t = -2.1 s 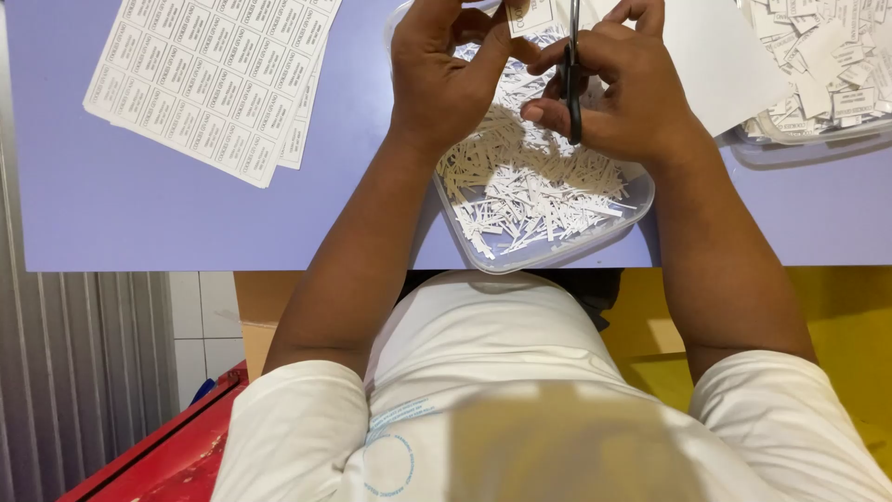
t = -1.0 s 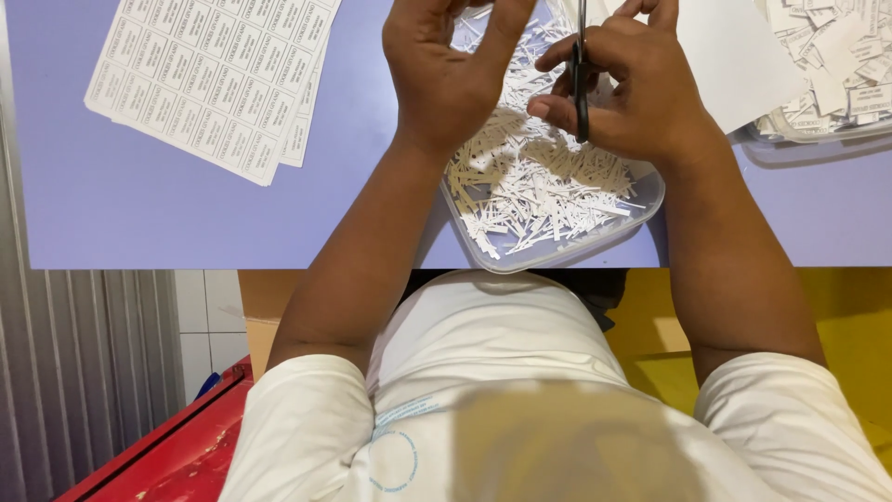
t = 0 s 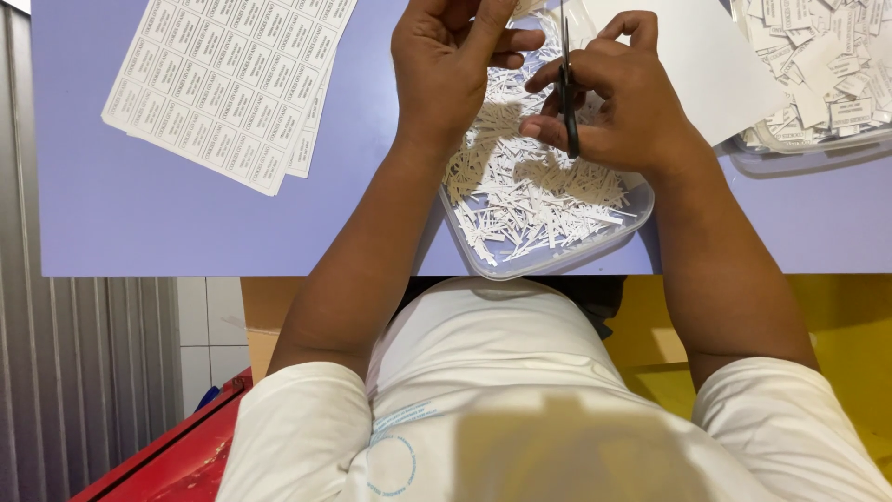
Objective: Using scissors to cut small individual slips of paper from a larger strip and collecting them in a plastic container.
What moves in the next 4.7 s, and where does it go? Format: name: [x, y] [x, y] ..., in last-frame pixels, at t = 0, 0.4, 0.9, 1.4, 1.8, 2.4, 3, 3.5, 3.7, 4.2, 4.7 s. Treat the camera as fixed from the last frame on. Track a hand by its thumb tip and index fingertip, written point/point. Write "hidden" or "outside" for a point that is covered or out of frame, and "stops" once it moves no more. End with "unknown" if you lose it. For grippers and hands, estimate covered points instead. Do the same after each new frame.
small printed paper label: [527, 4] [537, 4] [532, 2] outside outside outside [543, 2] [538, 7] outside outside [546, 6]
left hand: outside [529, 11]/outside [536, 14]/outside [540, 17]/outside [542, 19]/outside [541, 20]/outside [545, 21]/[536, 3] [543, 20]/[540, 2] [549, 24]/outside [546, 21]/outside [550, 25]/[543, 10]
right hand: [521, 135]/[538, 99] [520, 141]/[532, 98] [522, 145]/[534, 99] [521, 149]/[537, 105] [526, 154]/[534, 103] [527, 159]/[532, 100] [525, 156]/[531, 99] [528, 158]/[530, 97] [534, 160]/[534, 101] [530, 154]/[531, 99] [530, 154]/[530, 99]

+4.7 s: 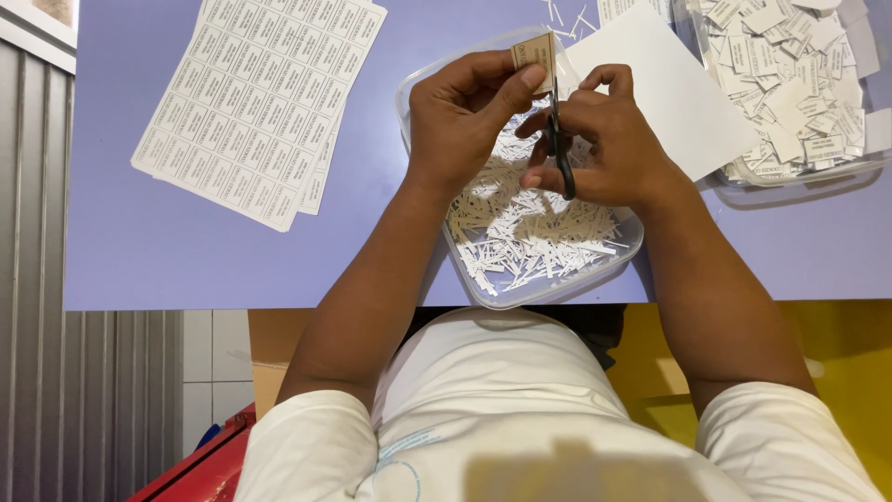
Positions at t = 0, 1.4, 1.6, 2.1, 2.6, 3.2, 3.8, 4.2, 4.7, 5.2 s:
small printed paper label: [532, 63] [535, 64] [536, 64] [535, 62] [533, 63] [534, 64] [539, 69] [541, 70] [551, 83] [534, 74]
left hand: [536, 79]/[530, 65] [538, 82]/[530, 67] [538, 81]/[535, 75] [530, 77]/[531, 78] [531, 77]/[535, 81] [532, 76]/[533, 79] [538, 82]/[539, 90] [543, 85]/[541, 96] [554, 99]/[551, 109] [539, 88]/[538, 97]
right hand: [523, 189]/[522, 140] [524, 188]/[534, 151] [524, 188]/[533, 149] [526, 188]/[534, 150] [528, 188]/[551, 161] [528, 187]/[536, 152] [529, 186]/[551, 158] [528, 186]/[547, 153] [533, 182]/[543, 146] [535, 179]/[546, 146]

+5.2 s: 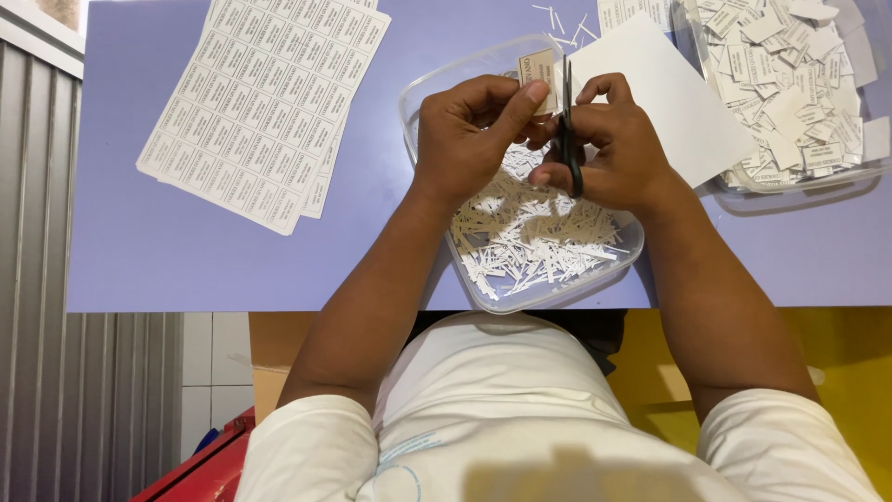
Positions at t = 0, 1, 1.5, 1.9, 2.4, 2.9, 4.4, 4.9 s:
black-handled scissors: [567, 123] [560, 127] [570, 120] [578, 117] [607, 99] [605, 97] [590, 109] [574, 114]
small printed paper label: [537, 81] [532, 73] [533, 72] [532, 69] [541, 89] [543, 110] [505, 47] [532, 63]
left hand: [541, 94]/[540, 104] [535, 88]/[535, 98] [537, 88]/[534, 92] [543, 91]/[533, 83] [540, 101]/[529, 96] [543, 121]/[531, 122] [518, 55]/[520, 50] [542, 72]/[543, 77]
right hand: [537, 185]/[548, 152] [532, 188]/[553, 166] [536, 184]/[548, 148] [537, 174]/[545, 137] [558, 119]/[562, 106] [559, 124]/[567, 106] [544, 145]/[557, 134] [536, 166]/[547, 135]

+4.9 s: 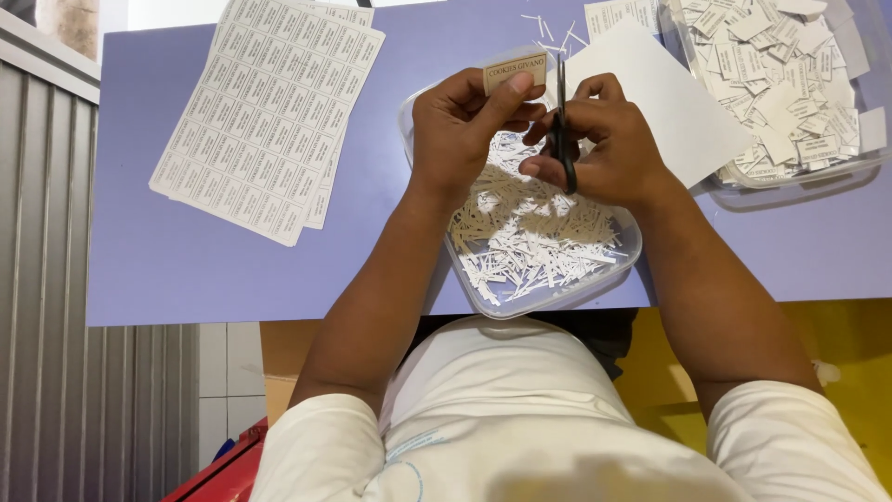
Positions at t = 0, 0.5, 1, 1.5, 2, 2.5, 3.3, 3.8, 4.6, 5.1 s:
black-handled scissors: [562, 120] [557, 126] [556, 126] [555, 122] [556, 117] [549, 129] [556, 118] [553, 121] [548, 140] [544, 142]
small printed paper label: [514, 74] [522, 81] [521, 81] [522, 79] [524, 79] [510, 86] [519, 87] [511, 81] [506, 82] [509, 92]
left hand: [524, 83]/[527, 87] [530, 88]/[538, 94] [529, 87]/[536, 97] [531, 87]/[539, 91] [535, 92]/[531, 102] [530, 98]/[524, 91] [530, 94]/[534, 94] [520, 88]/[526, 93] [522, 96]/[523, 96] [522, 110]/[523, 113]
right hand: [526, 172]/[537, 141] [524, 184]/[529, 147] [522, 186]/[529, 149] [521, 181]/[541, 160] [522, 170]/[545, 150] [522, 173]/[552, 158] [526, 177]/[549, 153] [527, 177]/[537, 149] [531, 202]/[540, 166] [529, 207]/[535, 170]

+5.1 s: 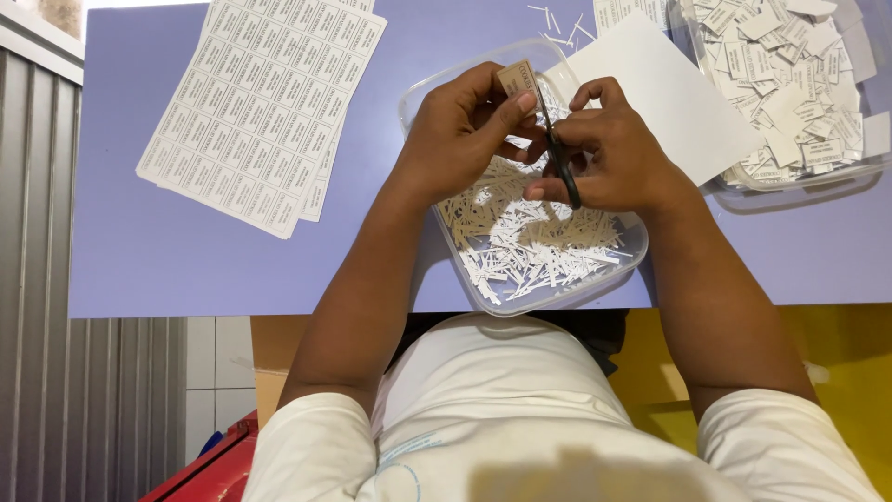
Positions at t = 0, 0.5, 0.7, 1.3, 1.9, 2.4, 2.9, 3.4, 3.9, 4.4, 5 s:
small printed paper label: [519, 84] [516, 79] [516, 81] [524, 95] [523, 94] [529, 97] [512, 71] [503, 80] [514, 99] stops
left hand: [532, 103]/[532, 107] [530, 99]/[524, 106] [531, 104]/[522, 116] [539, 115]/[535, 121] [529, 99]/[529, 121] [541, 106]/[532, 115] [518, 83]/[522, 73] [522, 89]/[519, 77] [534, 100]/[532, 98] [536, 102]/[534, 106] [532, 97]/[531, 99]
right hand: [533, 204]/[540, 165] [533, 200]/[550, 172] [533, 197]/[546, 167] [532, 191]/[561, 170] [532, 199]/[562, 170] [530, 190]/[567, 169] [529, 188]/[536, 156] [532, 195]/[533, 156] [532, 205]/[527, 159] [535, 205]/[530, 161] [530, 189]/[567, 170]

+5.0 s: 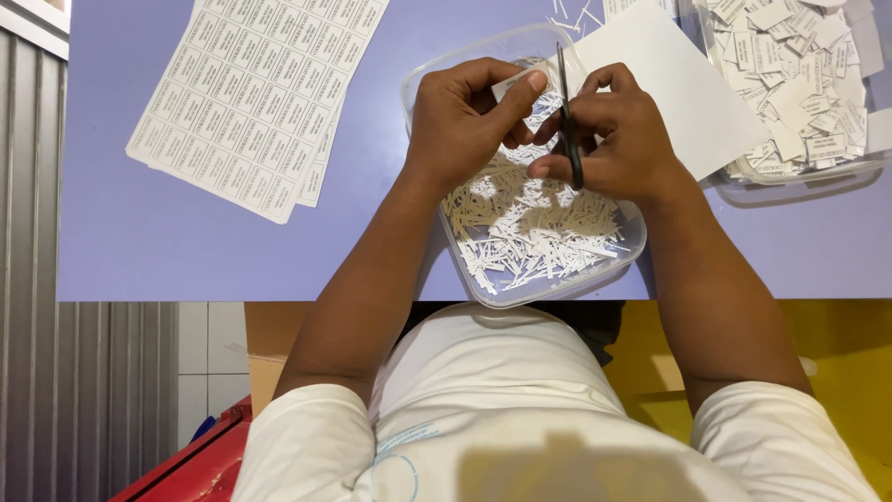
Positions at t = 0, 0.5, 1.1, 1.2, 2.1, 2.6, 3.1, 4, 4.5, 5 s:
black-handled scissors: [567, 114] [568, 110] [640, 80] [731, 44] [831, 44] [755, 51] [689, 78] [812, 45] [819, 49] [744, 64]
small printed paper label: [520, 84] [534, 74] [573, 96] [658, 36] hidden hidden hidden hidden hidden hidden
printed paper label strip: [626, 3] [626, 3] [626, 3] [626, 3] [626, 3] [626, 3] [626, 3] [626, 3] [626, 3] outside
left hand: [540, 81]/[538, 83] [533, 77]/[551, 72] [565, 115]/[563, 96] [546, 96]/[547, 77] [461, 65]/[457, 51] [478, 139]/[474, 117] [503, 173]/[499, 166] unknown
right hand: [534, 177]/[571, 159] [531, 163]/[568, 152] [594, 92]/[605, 88] [688, 31]/[701, 40] [814, 5]/[828, 16] [714, 41]/[726, 38] [650, 67]/[666, 62] [794, 18]/[786, 37] [795, 20]/[781, 34] [678, 69]/[686, 59]

